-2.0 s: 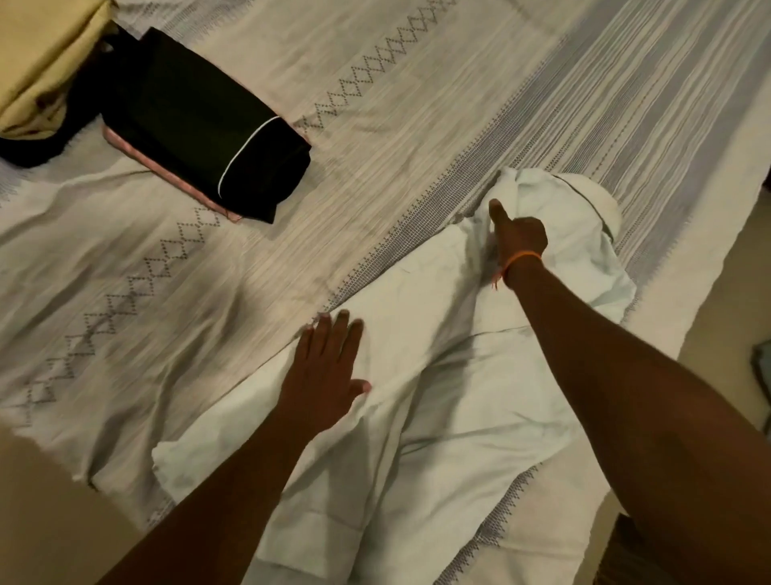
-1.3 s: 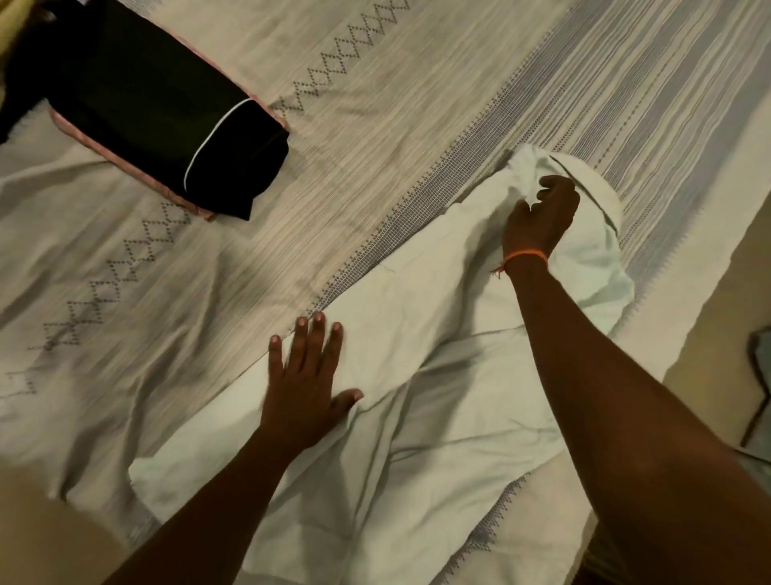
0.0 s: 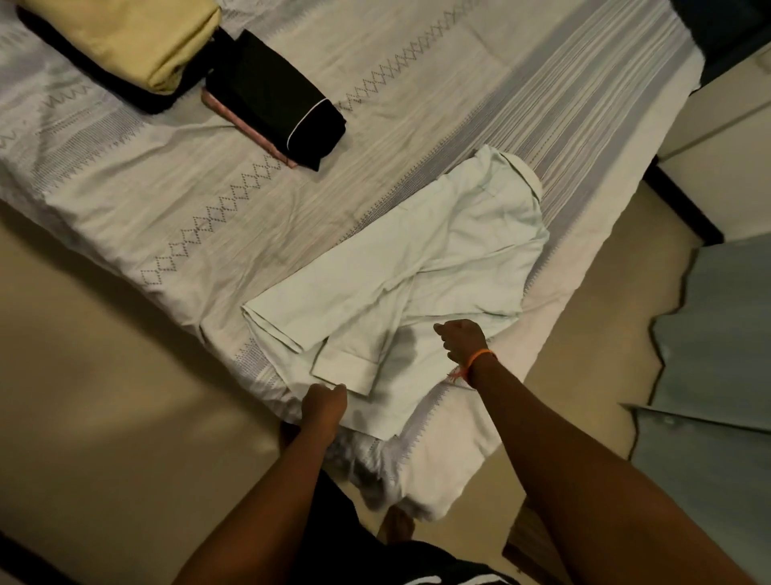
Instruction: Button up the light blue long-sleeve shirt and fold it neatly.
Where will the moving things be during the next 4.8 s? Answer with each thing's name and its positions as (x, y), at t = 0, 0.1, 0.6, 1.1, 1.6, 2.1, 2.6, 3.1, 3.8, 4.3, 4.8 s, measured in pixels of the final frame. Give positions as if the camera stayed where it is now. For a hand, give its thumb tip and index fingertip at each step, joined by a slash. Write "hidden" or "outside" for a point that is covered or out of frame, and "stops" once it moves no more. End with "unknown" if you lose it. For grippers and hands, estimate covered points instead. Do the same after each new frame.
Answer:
light blue long-sleeve shirt: (404, 293) (405, 294) (428, 280) (436, 279) (418, 273) (406, 267) (409, 267) (416, 262) (425, 262) (423, 268) (420, 269)
left hand: (340, 389)/(335, 401) (354, 389)/(341, 402) (424, 404)/(419, 413) (405, 387)/(403, 395) (373, 391)/(368, 392) (329, 330)/(335, 329) (370, 333)/(369, 326) (350, 340)/(348, 330) (385, 376)/(369, 392) (330, 412)/(330, 400) (321, 377)/(331, 367)
right hand: (433, 329)/(441, 336) (444, 329)/(450, 335) (517, 311)/(510, 311) (513, 291)/(523, 295) (512, 267)/(516, 267) (478, 214)/(482, 210) (467, 244)/(479, 248) (437, 260)/(432, 238) (372, 343)/(358, 324) (366, 328)/(362, 320) (354, 351)/(346, 336)

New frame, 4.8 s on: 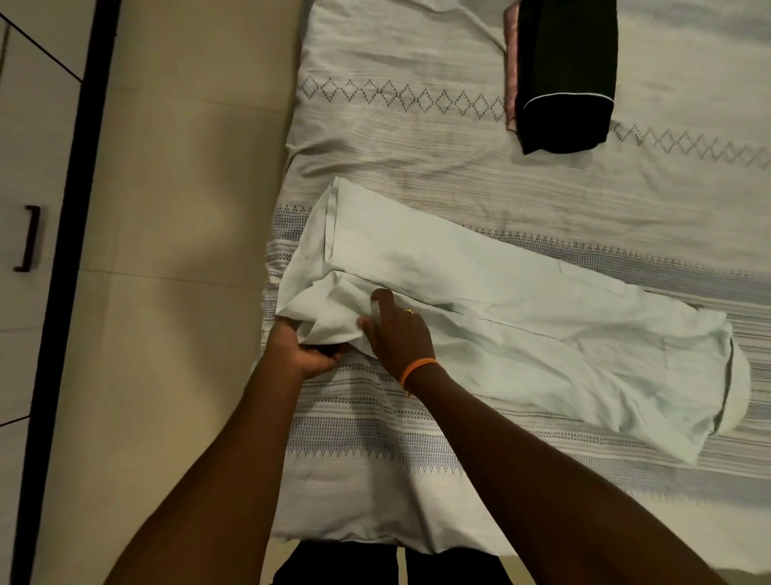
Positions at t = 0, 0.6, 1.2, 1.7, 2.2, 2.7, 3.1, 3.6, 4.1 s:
light blue long-sleeve shirt: (506, 332) (510, 322) (524, 325) (633, 356) (624, 356) (619, 354) (599, 355) (740, 375) (669, 381)
left hand: (314, 300)/(334, 307) (339, 263)/(288, 281) (375, 264)/(348, 263) (578, 349)/(583, 344) (545, 395)/(529, 361) (504, 317)/(480, 296) (514, 325)/(494, 308) outside/(728, 360) (649, 378)/(621, 333)
right hand: (363, 316)/(374, 298) (369, 290)/(394, 252) (396, 278)/(412, 258) (571, 302)/(539, 302) (591, 333)/(603, 331) (554, 363)/(576, 342) (518, 363)/(535, 331) outside/(756, 349) (713, 393)/(731, 403)

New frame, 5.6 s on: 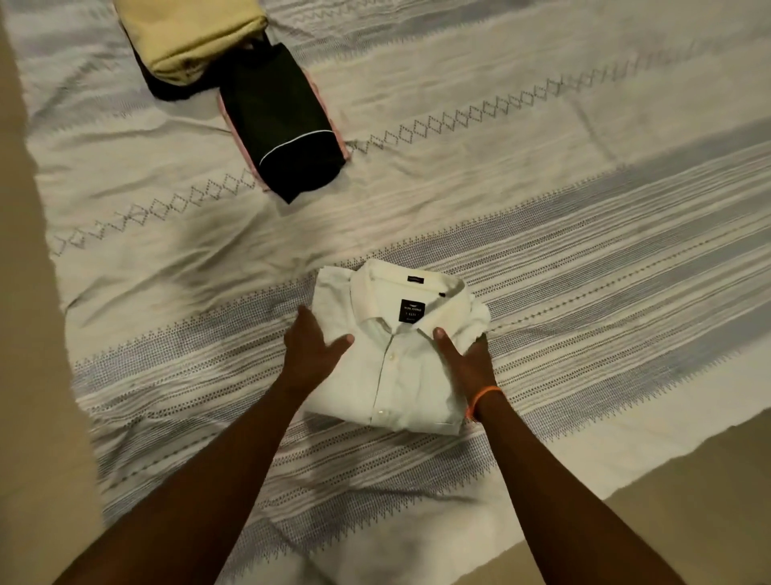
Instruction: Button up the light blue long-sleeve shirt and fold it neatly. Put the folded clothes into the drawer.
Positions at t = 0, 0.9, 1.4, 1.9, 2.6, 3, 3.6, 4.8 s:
light blue long-sleeve shirt: (395, 352) outside hidden hidden outside (22, 188) (216, 205) hidden
left hand: (350, 341)/(310, 310) (168, 454)/(178, 430) outside outside outside (162, 233)/(201, 191) (231, 251)/(265, 213) outside
right hand: (433, 328)/(454, 331) (350, 423)/(363, 415) outside outside (68, 370)/(107, 384) (265, 304)/(287, 317) (264, 285)/(319, 292) outside

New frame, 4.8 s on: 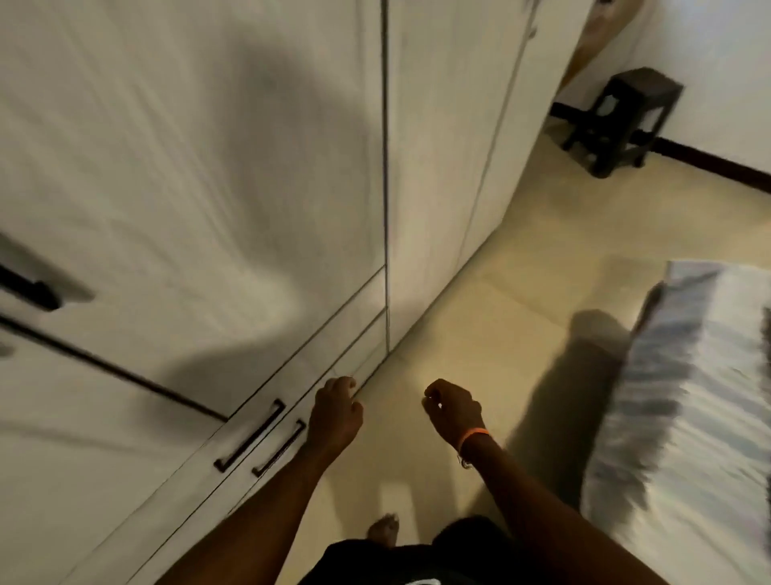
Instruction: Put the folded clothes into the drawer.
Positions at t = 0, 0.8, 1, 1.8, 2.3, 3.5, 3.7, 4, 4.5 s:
wide wardrobe drawer with black handle: (251, 432) (248, 431) (252, 441) (316, 518) (295, 515) (367, 435) (380, 443) (401, 419) (409, 416)
left hand: (355, 403)/(352, 384) (261, 476)/(246, 450) (253, 453)/(249, 440) (333, 543)/(336, 521) (339, 516)/(327, 486) (468, 412)/(431, 399) (484, 420)/(446, 411) (516, 419)/(472, 429) (546, 434)/(511, 459)
right hand: (427, 398)/(427, 397) (288, 434)/(267, 415) (281, 434)/(273, 425) (376, 527)/(374, 526) (360, 475)/(351, 466) (471, 384)/(441, 392) (480, 386)/(454, 404) (508, 399)/(483, 421) (538, 418)/(520, 453)

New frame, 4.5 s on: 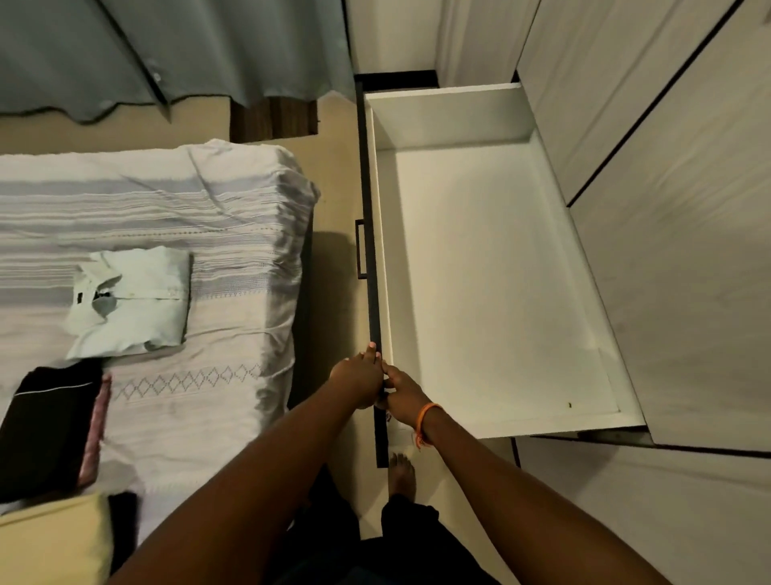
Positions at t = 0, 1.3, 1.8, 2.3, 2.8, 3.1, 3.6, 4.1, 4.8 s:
wide wardrobe drawer with black handle: (482, 271) (464, 239) stops
stack of folded clothes with navy top: hidden outside outside outside outside outside outside (99, 573) (452, 346)
left hand: (365, 393)/(378, 352) (192, 530)/(171, 506) outside outside outside outside outside outside (412, 299)/(417, 304)
right hand: (379, 401)/(375, 363) (268, 422)/(278, 401) outside outside outside outside outside outside/(124, 561) (517, 364)/(506, 355)

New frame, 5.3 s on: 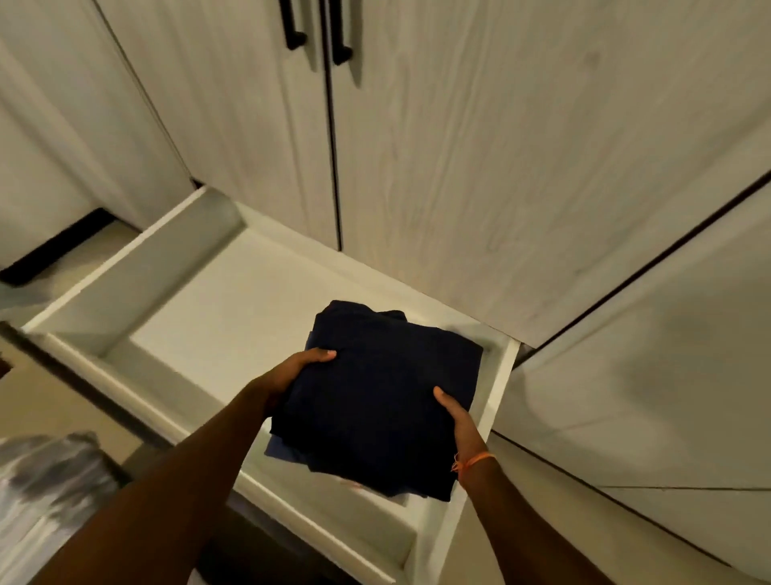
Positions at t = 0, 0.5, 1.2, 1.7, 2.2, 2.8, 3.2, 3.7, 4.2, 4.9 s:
wide wardrobe drawer with black handle: (259, 350) (259, 350) (259, 350) (259, 350) (259, 350) (287, 398) (302, 385) (307, 366) (299, 285) (299, 285)
stack of folded clothes with navy top: (379, 400) (403, 371) (408, 370) (419, 352) (424, 351) (424, 351) (424, 351) (424, 351) (424, 351) hidden
left hand: (336, 357)/(343, 364) (378, 328)/(380, 340) (383, 345)/(373, 343) (394, 326)/(382, 327) (376, 414)/(353, 406) (349, 564)/(350, 534) (345, 584)/(347, 553) outside outside outside
right hand: (433, 392)/(427, 396) (450, 360)/(451, 367) (434, 408)/(414, 417) (433, 375)/(421, 391) (407, 411)/(403, 419) (368, 563)/(357, 549) outside outside outside outside

